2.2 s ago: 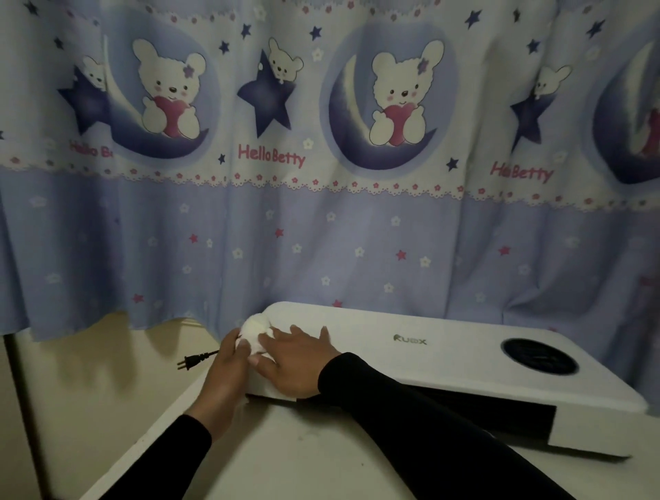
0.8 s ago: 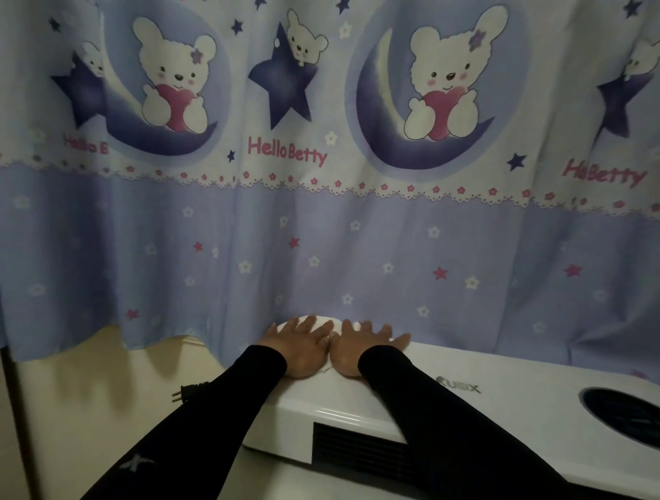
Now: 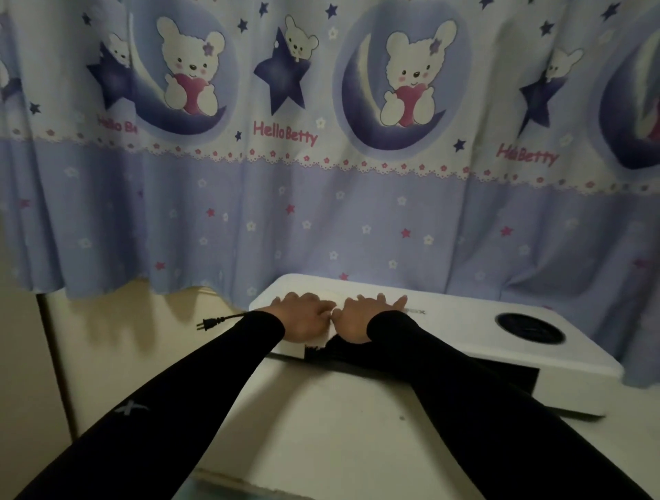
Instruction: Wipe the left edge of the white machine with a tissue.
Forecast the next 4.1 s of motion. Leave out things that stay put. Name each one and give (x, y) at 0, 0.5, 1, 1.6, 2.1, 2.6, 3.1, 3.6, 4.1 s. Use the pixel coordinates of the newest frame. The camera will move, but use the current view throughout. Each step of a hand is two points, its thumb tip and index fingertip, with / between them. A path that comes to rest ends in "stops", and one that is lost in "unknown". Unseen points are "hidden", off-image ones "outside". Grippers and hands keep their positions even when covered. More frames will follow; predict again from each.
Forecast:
white tissue cloth with small print: (332, 322) (355, 323) (359, 289) (366, 307) (391, 348) (407, 307) (406, 291) (414, 300) (438, 330)
left hand: (326, 311)/(333, 302) (353, 307)/(352, 292) (358, 292)/(354, 278) (359, 312)/(359, 294) (395, 327)/(397, 312) (408, 315)/(405, 298) (405, 299)/(399, 285) (410, 310)/(406, 287) (427, 329)/(430, 304)
right hand: (341, 316)/(352, 298) (360, 306)/(374, 289) (362, 292)/(375, 279) (367, 311)/(381, 293) (404, 331)/(415, 310) (413, 313)/(425, 297) (412, 298)/(422, 286) (415, 308)/(428, 294) (445, 331)/(458, 314)

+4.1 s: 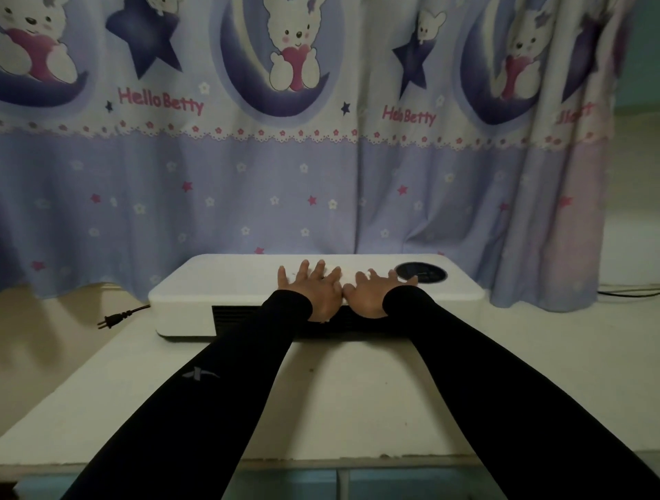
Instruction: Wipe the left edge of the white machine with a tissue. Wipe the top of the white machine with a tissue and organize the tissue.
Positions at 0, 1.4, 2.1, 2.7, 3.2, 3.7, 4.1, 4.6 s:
white tissue cloth with small print: (342, 287) (369, 253) (399, 278) (420, 272) (416, 252) (426, 257) (442, 271) (473, 284)
left hand: (332, 287)/(335, 264) (373, 264)/(368, 250) (384, 291)/(389, 268) (415, 283)/(410, 264) (424, 265)/(417, 249) (434, 272)/(424, 254) (443, 285)/(436, 269) (477, 295)/(477, 280)
right hand: (346, 285)/(361, 270) (376, 264)/(386, 248) (405, 282)/(413, 266) (426, 276)/(435, 262) (428, 262)/(438, 251) (434, 266)/(447, 252) (450, 280)/(464, 267) (494, 295)/(485, 299)

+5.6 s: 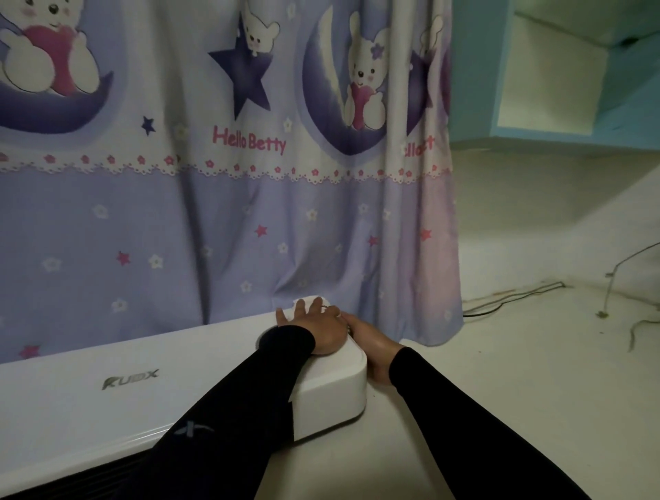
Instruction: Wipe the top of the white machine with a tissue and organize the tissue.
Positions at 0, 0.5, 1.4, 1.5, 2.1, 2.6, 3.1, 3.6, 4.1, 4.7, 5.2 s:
white tissue cloth with small print: (328, 309) (343, 336) (288, 330) (278, 325) (262, 317) (242, 352) (186, 387) (161, 359) (146, 336) (126, 360) (87, 409)
left hand: (339, 318)/(332, 305) (352, 345)/(347, 325) (284, 349)/(279, 327) (276, 343)/(270, 322) (264, 334)/(257, 315) (234, 377)/(231, 346) (174, 423)/(180, 378) (152, 394)/(162, 354) (143, 356)/(143, 332) (113, 381)/(112, 349) (60, 445)/(72, 396)
right hand: (337, 314)/(323, 326) (355, 335)/(348, 343) (296, 341)/(306, 319) (285, 334)/(297, 314) (270, 329)/(281, 308) (246, 368)/(256, 341) (194, 416)/(203, 383) (168, 382)/(181, 355) (145, 351)/(164, 324) (119, 377)/(150, 341) (82, 440)/(117, 391)

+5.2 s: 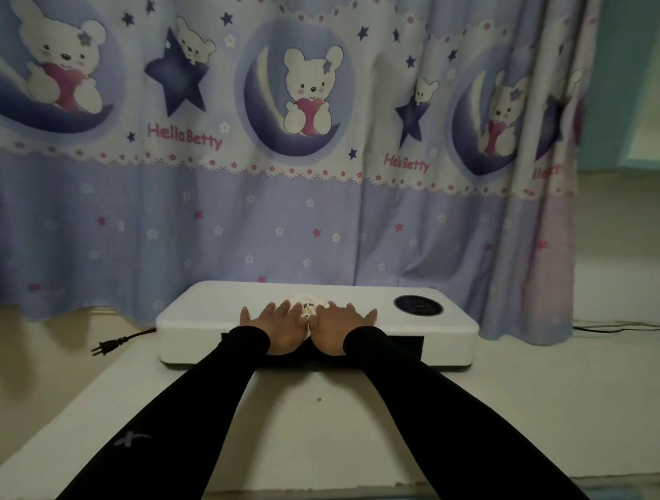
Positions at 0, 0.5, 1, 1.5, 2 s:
white tissue cloth with small print: (308, 309) (306, 317) (318, 303) stops
left hand: (302, 321)/(298, 302) (298, 318)/(294, 303) (311, 307)/(308, 292) (313, 303)/(312, 288) (273, 288)/(265, 274)
right hand: (314, 320)/(319, 305) (316, 318)/(328, 309) (325, 304)/(337, 296) (327, 300)/(338, 290) (359, 292)/(369, 285)

